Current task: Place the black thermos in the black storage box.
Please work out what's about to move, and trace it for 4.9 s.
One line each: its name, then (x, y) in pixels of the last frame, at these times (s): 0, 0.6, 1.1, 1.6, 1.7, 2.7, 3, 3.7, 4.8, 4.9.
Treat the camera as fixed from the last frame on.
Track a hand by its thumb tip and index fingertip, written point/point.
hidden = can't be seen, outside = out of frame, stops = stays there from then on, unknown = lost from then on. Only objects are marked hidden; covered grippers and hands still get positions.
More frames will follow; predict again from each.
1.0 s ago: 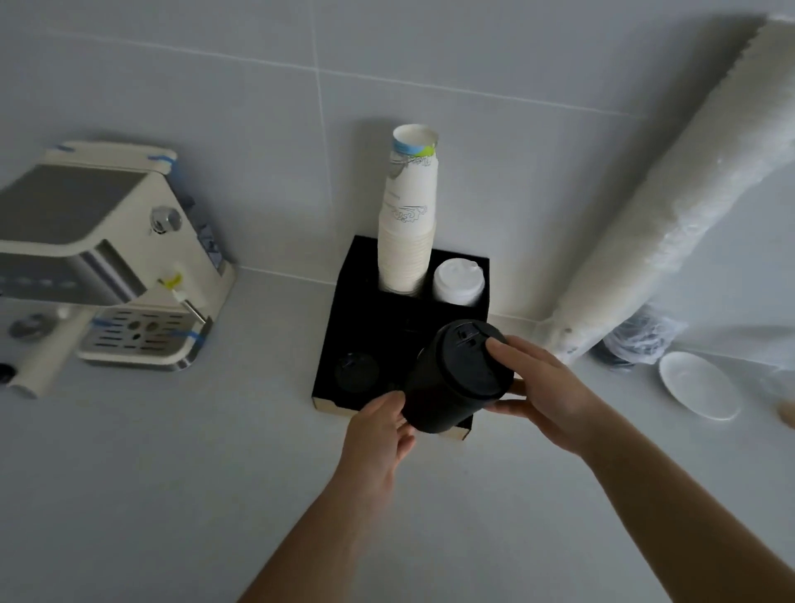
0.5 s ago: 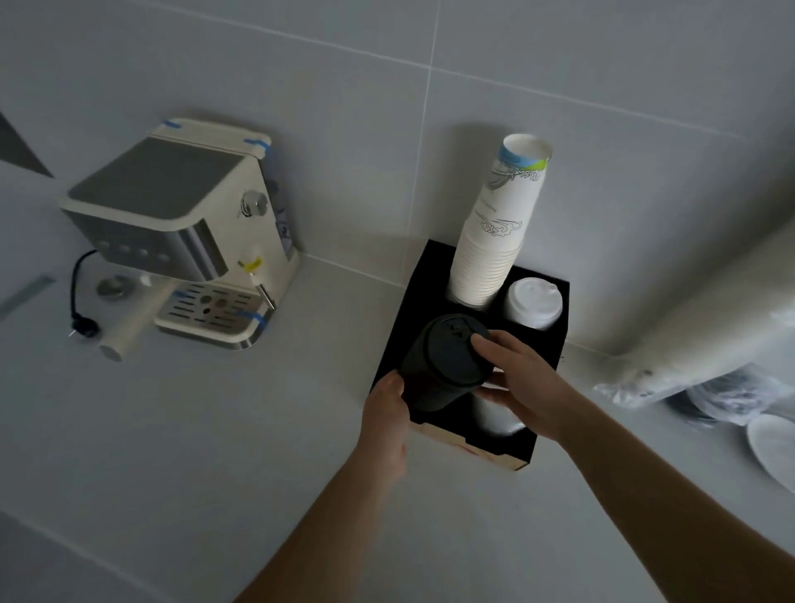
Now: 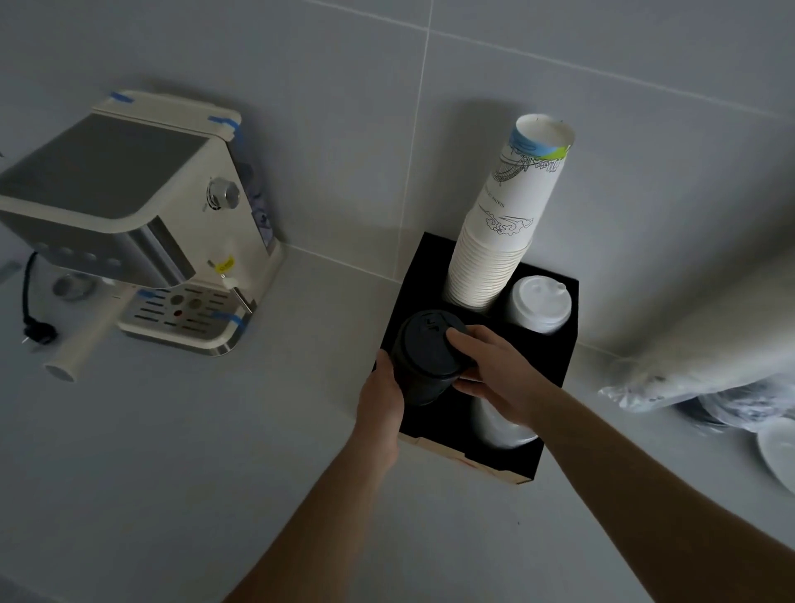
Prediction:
stack of black cup lids: (429, 356) (429, 362) (427, 357) (433, 359) (435, 359) (433, 359) (433, 359) (434, 364) (411, 351) (414, 351)
left hand: (387, 348)/(400, 357) (389, 338)/(406, 352) (391, 339)/(420, 346) (394, 339)/(421, 347) (395, 342)/(413, 349) (431, 352)/(435, 335) (433, 347)/(426, 336) (426, 354)/(421, 340) (410, 342)/(407, 341) (413, 344)/(409, 340)
right hand: (445, 333)/(439, 333) (443, 342)/(450, 357) (441, 333)/(435, 337) (446, 336)/(441, 338) (449, 338)/(446, 343) (450, 348)/(449, 364) (453, 355)/(452, 357) (463, 361)/(457, 351) (431, 336)/(433, 335) (435, 338)/(437, 336)

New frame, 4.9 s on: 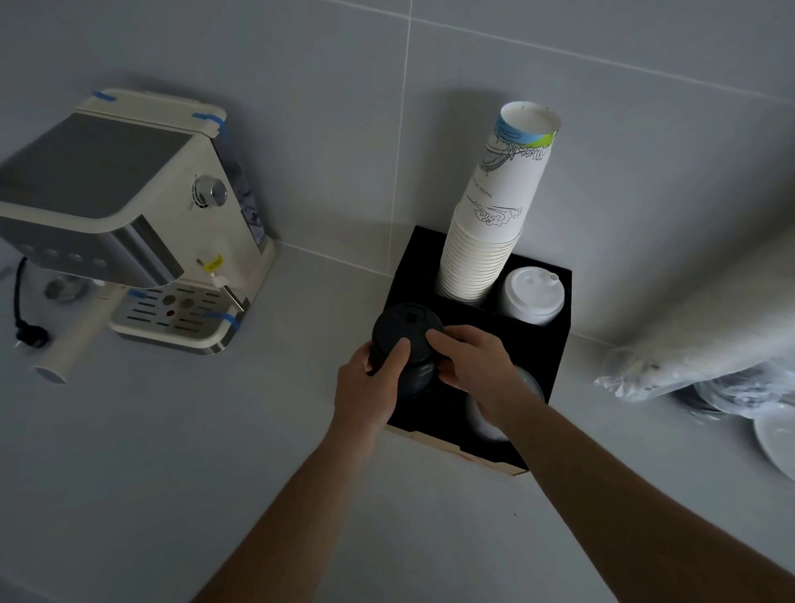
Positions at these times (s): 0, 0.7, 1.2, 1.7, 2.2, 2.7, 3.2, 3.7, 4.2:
stack of translucent white lids: (493, 415) (493, 415) (493, 415) (523, 400) (523, 395) (525, 395) (538, 385) (546, 383) (546, 383)
left hand: (404, 338)/(400, 334) (396, 345)/(375, 342) (421, 418)/(428, 430) (512, 408)/(479, 389) (502, 395)/(488, 381) (508, 390)/(490, 380) (526, 386)/(484, 345) (544, 363)/(518, 321) (552, 321)/(519, 288)
right hand: (426, 332)/(429, 330) (441, 339)/(437, 329) (530, 357)/(526, 346) (527, 414)/(542, 381) (513, 418)/(533, 379) (515, 421)/(532, 387) (568, 340)/(580, 316) (559, 312)/(569, 279) (527, 303)/(545, 269)

